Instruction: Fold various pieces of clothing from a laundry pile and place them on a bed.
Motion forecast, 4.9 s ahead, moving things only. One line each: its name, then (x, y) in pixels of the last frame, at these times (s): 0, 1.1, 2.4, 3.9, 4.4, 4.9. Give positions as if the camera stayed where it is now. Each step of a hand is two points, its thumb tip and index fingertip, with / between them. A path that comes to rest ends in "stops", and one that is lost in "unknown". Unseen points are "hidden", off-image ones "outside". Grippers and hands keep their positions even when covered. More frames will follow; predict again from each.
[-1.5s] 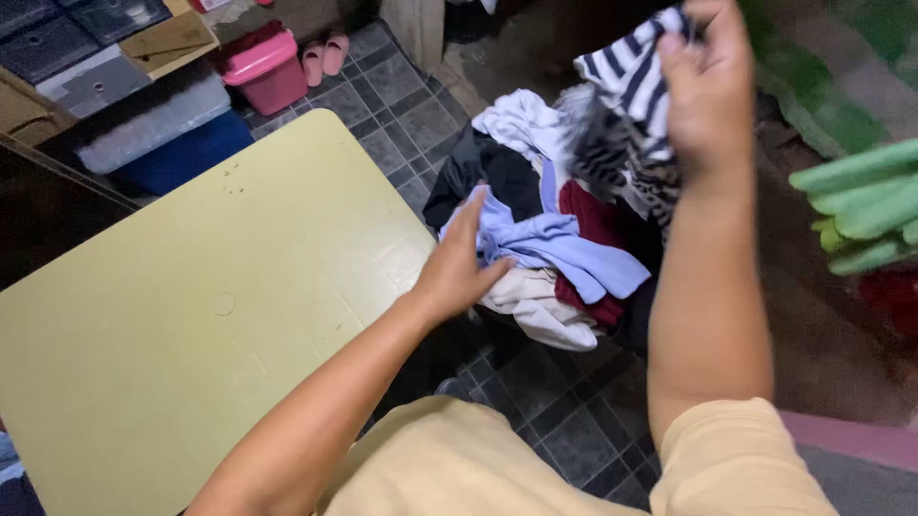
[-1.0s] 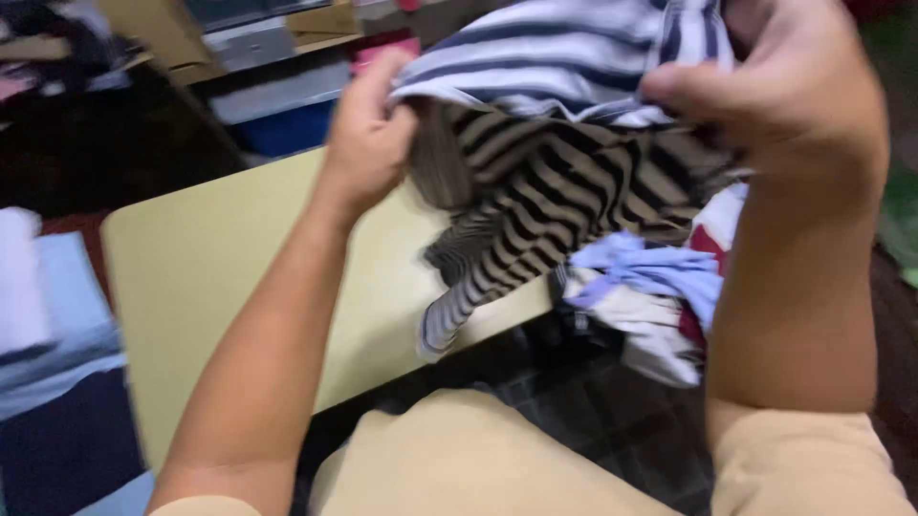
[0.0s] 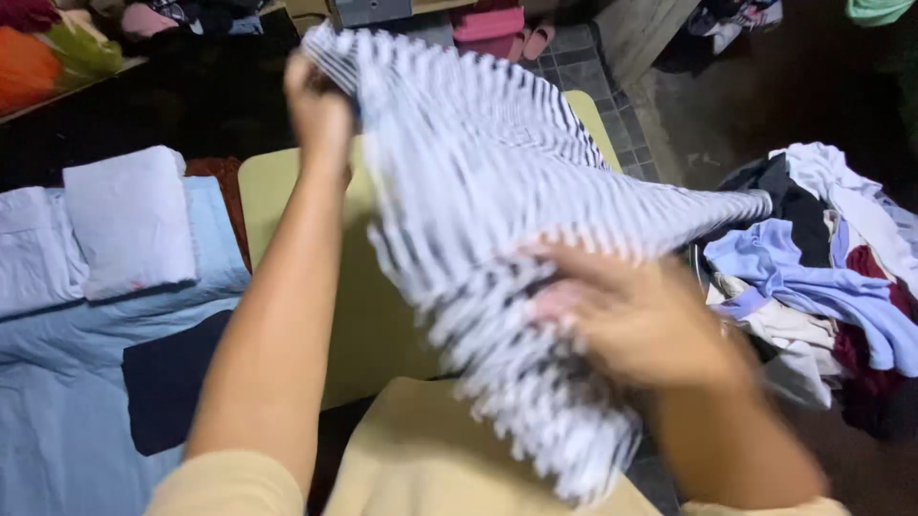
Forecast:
black and white striped T-shirt: (495, 208) (439, 218) (439, 242) (440, 208) (430, 193) (486, 240)
left hand: (337, 79)/(337, 43) (267, 248)/(278, 238) (351, 372)/(351, 375) (325, 280)/(319, 280) (252, 194)/(248, 187) (487, 249)/(485, 207)
right hand: (571, 324)/(542, 262) (591, 166)/(587, 167) (580, 294)/(589, 283) (566, 219)/(567, 215) (599, 150)/(601, 141) (514, 236)/(531, 225)

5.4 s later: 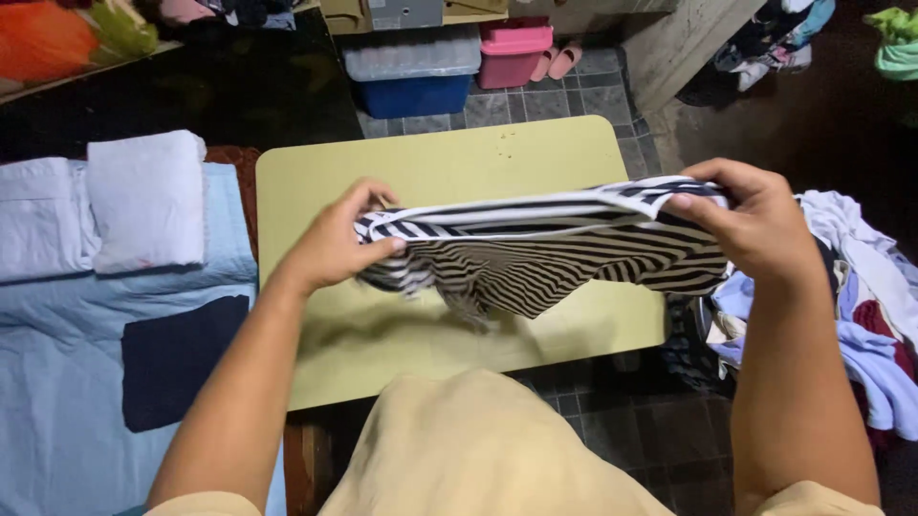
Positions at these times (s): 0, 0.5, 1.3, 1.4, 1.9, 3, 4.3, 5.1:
black and white striped T-shirt: (538, 258) (518, 260) (450, 142) (447, 107) (450, 344) (450, 210) (434, 245) (433, 223)
left hand: (404, 248)/(394, 214) (363, 242)/(365, 231) (239, 55)/(235, 44) (176, 7)/outside (322, 385)/(326, 393) (259, 163)/(254, 153) (344, 376)/(348, 378) (321, 238)/(300, 246)
right hand: (675, 201)/(676, 190) (696, 186)/(696, 182) (649, 49)/(639, 27) outside (578, 370)/(562, 361) (372, 371)/(358, 348) (562, 318)/(561, 305) (551, 216)/(553, 208)

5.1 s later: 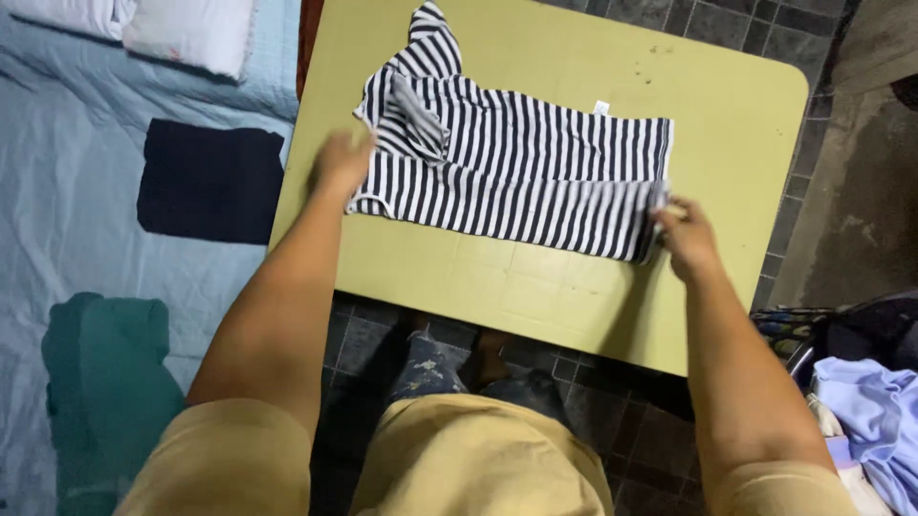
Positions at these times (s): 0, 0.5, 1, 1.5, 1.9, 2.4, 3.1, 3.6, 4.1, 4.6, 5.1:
black and white striped T-shirt: (509, 169) (518, 164) (517, 167) (504, 179) (510, 178) (514, 174) (512, 183) (501, 180) (516, 177) (501, 217) (492, 212)
left hand: (374, 139)/(348, 139) (355, 200)/(352, 207) (342, 203)/(339, 185) (341, 242)/(336, 220) (388, 166)/(375, 140) (397, 197)/(408, 183) (425, 213)/(427, 205) (398, 165)/(392, 166) (407, 90)/(401, 76) (355, 198)/(349, 188) (365, 175)/(352, 175)
right hand: (654, 214)/(661, 203) (644, 244)/(644, 245) (650, 250)/(648, 240) (638, 273)/(640, 265) (602, 209)/(606, 199) (519, 204)/(519, 198) (457, 228)/(451, 210) (511, 201)/(508, 183) (662, 139)/(661, 124) (651, 257)/(639, 231) (591, 250)/(605, 222)

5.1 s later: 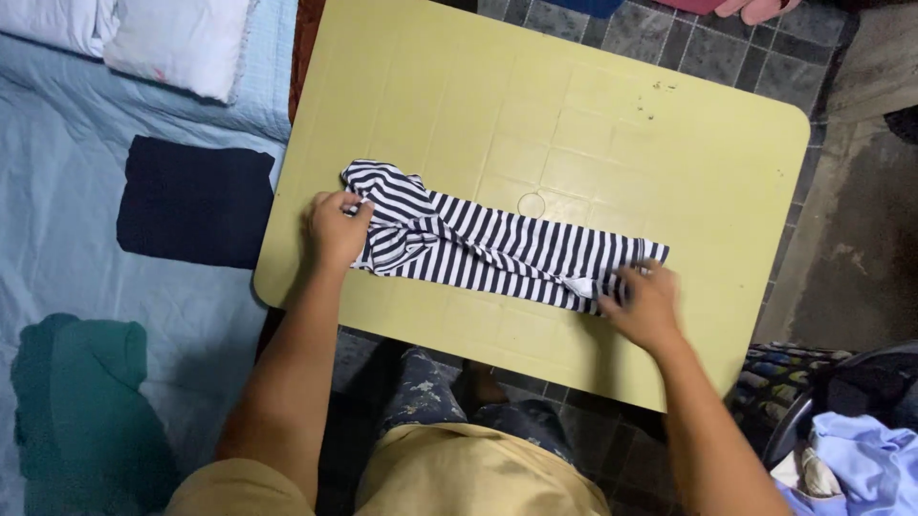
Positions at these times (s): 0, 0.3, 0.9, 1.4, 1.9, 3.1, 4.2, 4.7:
black and white striped T-shirt: (502, 254) (503, 248) (507, 246) (500, 250) (492, 257) (516, 254) (520, 258) (528, 256)
left hand: (370, 207)/(356, 206) (361, 208)/(359, 203) (377, 221)/(370, 233) (362, 230)/(366, 231) (354, 229)/(353, 231) (417, 239)/(413, 210) (480, 260)/(475, 214) (482, 245)/(466, 196)
right hand: (604, 299)/(619, 271) (441, 204)/(448, 189) (421, 237)/(422, 228) (437, 274)/(439, 237) (613, 294)/(612, 280) (575, 274)/(594, 249) (568, 270)/(591, 236) (649, 293)/(676, 298)

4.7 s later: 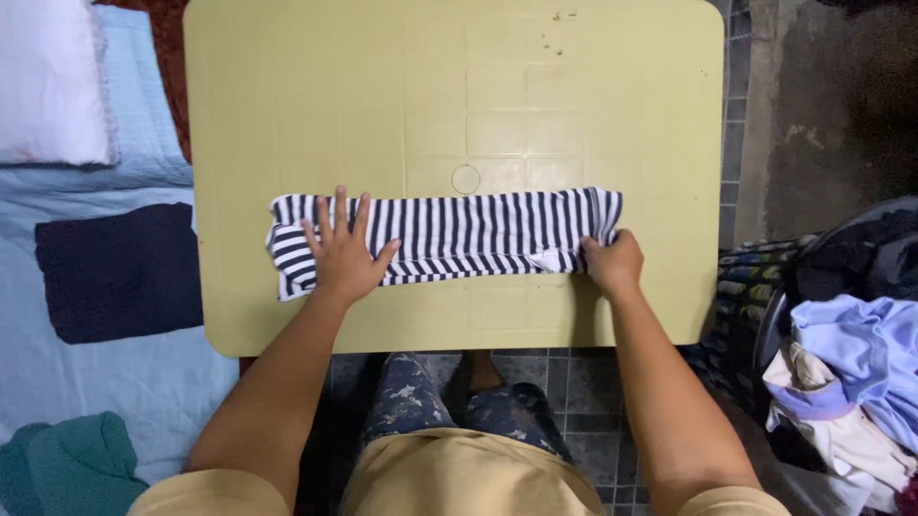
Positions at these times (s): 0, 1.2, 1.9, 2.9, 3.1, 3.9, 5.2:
black and white striped T-shirt: (450, 239) (394, 248) (393, 243) (403, 244) (402, 247) (380, 275) (394, 279)
left hand: (393, 243)/(362, 197) (333, 245)/(338, 258) (338, 212)/(311, 222) (369, 262)/(364, 217) (371, 260)/(356, 211) (330, 232)/(388, 233) (370, 230)/(373, 180)
right hand: (586, 241)/(615, 238) (321, 287)/(323, 255) (437, 198)/(440, 192) (422, 268)/(435, 221) (441, 257)/(463, 215) (345, 388)/(332, 365) (459, 234)/(476, 199)

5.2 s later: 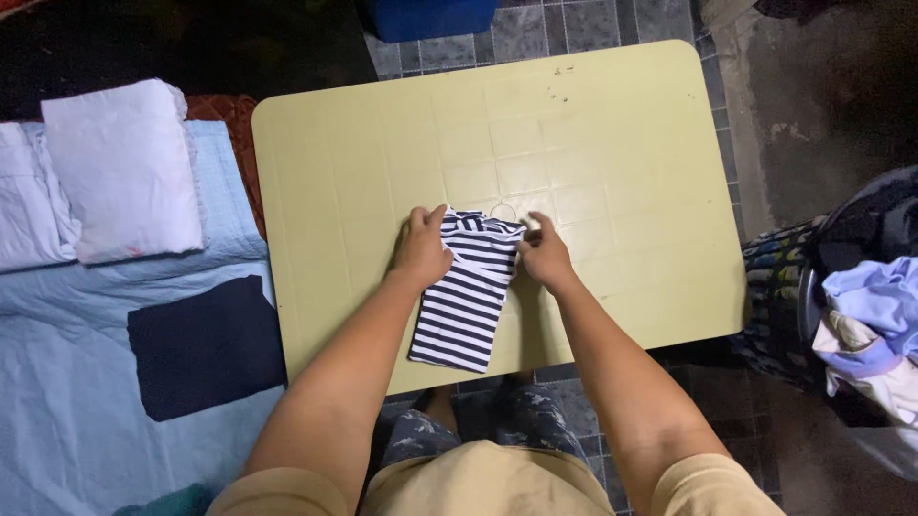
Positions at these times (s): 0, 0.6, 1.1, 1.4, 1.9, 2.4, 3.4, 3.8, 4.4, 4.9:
black and white striped T-shirt: (468, 291) (498, 254) (510, 239) (556, 165) (613, 217) (484, 207) (481, 238) (483, 225) (482, 212) (487, 220)
left hand: (444, 249)/(443, 206) (438, 225)/(438, 218) (375, 203)/(374, 168) (342, 73)/(321, 52) (334, 60)/(286, 48) (381, 304)/(354, 312) (359, 358)/(336, 346) (333, 255)/(337, 256) (352, 282)/(333, 277) (366, 298)/(338, 285)
right hand: (519, 245)/(530, 213) (580, 209)/(593, 226) (674, 179)/(665, 169) (798, 68)/(810, 55) (624, 475)/(628, 413) (548, 313)/(558, 286) (616, 364)/(611, 349) (632, 271)/(626, 270) (614, 263)/(614, 262) (606, 263)/(625, 243)

